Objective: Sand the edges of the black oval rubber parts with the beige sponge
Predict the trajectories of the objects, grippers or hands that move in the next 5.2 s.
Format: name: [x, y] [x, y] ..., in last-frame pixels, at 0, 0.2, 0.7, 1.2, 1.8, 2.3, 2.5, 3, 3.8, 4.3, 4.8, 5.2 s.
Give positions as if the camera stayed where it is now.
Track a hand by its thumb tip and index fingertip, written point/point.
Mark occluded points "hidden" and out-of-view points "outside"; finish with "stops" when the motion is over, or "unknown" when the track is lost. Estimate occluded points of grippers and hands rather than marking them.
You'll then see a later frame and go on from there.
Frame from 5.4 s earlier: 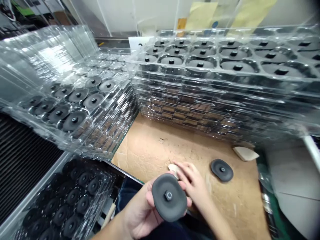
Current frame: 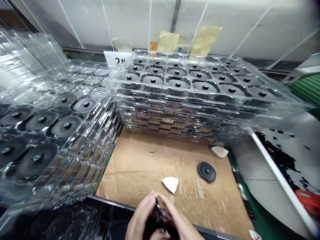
beige triangular sponge: [170, 184] [170, 183] [166, 188] [157, 213] [168, 205] [178, 222] [172, 192] [181, 237] outside [185, 196] [184, 215] [175, 211]
black oval rubber part: [159, 215] [135, 189] [137, 186] [144, 192] [152, 203] [157, 216] [164, 216] [162, 229] [162, 220] [156, 203] [156, 199] [171, 232]
right hand: [160, 230]/[157, 193] [173, 194]/[172, 179] [165, 190]/[162, 182] [160, 209]/[151, 198] [171, 223]/[160, 213] [185, 219]/[170, 213] [186, 221]/[171, 214] [189, 231]/[173, 226] outside/[171, 228] [189, 207]/[180, 200] [188, 213]/[180, 201] [193, 230]/[182, 211]

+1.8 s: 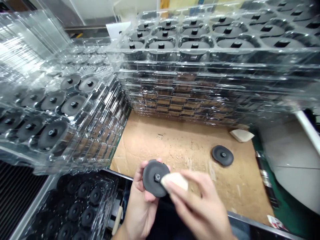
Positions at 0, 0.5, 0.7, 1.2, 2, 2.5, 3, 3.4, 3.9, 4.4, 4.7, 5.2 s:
beige triangular sponge: [174, 182] [186, 198] [181, 171] [190, 213] [184, 221] [196, 178] [193, 194] [186, 194] [185, 224] [180, 206] [190, 200] [231, 223]
black oval rubber part: [157, 178] [162, 190] [169, 190] [166, 201] [166, 193] [162, 179] [162, 175] [176, 204] [175, 194] [185, 190] [192, 190] outside
left hand: [151, 194]/[147, 165] [153, 202]/[154, 169] [155, 204]/[157, 171] [156, 215]/[161, 174] [167, 215]/[149, 178] [158, 187]/[151, 165] [155, 183]/[151, 160] [174, 202]/[168, 172] [182, 210]/[175, 177] [194, 215]/[183, 181] [201, 228]/[187, 182] outside/[228, 215]
right hand: [176, 197]/[165, 187] [192, 195]/[175, 188] [192, 197]/[176, 189] [195, 206]/[178, 199] [189, 213]/[175, 201] [197, 185]/[187, 178] [196, 190]/[188, 180] [199, 205]/[188, 187] [186, 217]/[168, 210] [200, 223]/[183, 207] [215, 234]/[199, 218] outside/[205, 236]

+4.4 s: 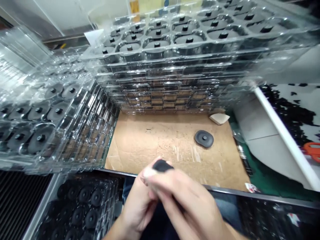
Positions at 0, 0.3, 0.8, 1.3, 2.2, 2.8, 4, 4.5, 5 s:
beige triangular sponge: [150, 175] [157, 168] [183, 176] [183, 163] [183, 151] [162, 167] [202, 172] [189, 181] [176, 170]
black oval rubber part: [162, 167] [167, 166] [184, 201] [172, 183] [159, 163] [161, 179] [184, 190] [177, 195] [170, 185]
left hand: [167, 184]/[162, 161] [170, 191]/[166, 162] [193, 193]/[192, 178] unknown
right hand: [169, 187]/[152, 175] [178, 191]/[163, 180] [192, 192]/[167, 191] [191, 181]/[167, 183] [180, 159]/[175, 147] [167, 178]/[153, 169] [210, 176]/[196, 165] [189, 181]/[169, 185] [182, 176]/[165, 178]

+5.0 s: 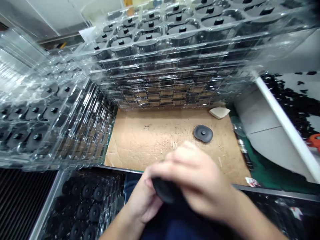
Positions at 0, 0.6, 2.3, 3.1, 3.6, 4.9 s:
beige triangular sponge: [166, 165] [156, 156] hidden [165, 151] stops
black oval rubber part: [163, 180] [158, 171] [162, 185] [150, 161] [179, 167] [169, 197]
right hand: [172, 171]/[157, 173] [174, 158]/[163, 147] [169, 173]/[153, 172] [176, 153]/[172, 144] [211, 170]/[206, 159] [186, 205]/[184, 204]

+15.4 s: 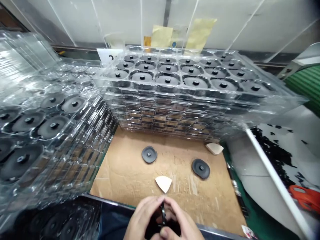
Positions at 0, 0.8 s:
beige triangular sponge: [163, 183] [153, 182]
black oval rubber part: [163, 215] [138, 186]
right hand: [159, 234]/[155, 200] [154, 184]/[149, 181]

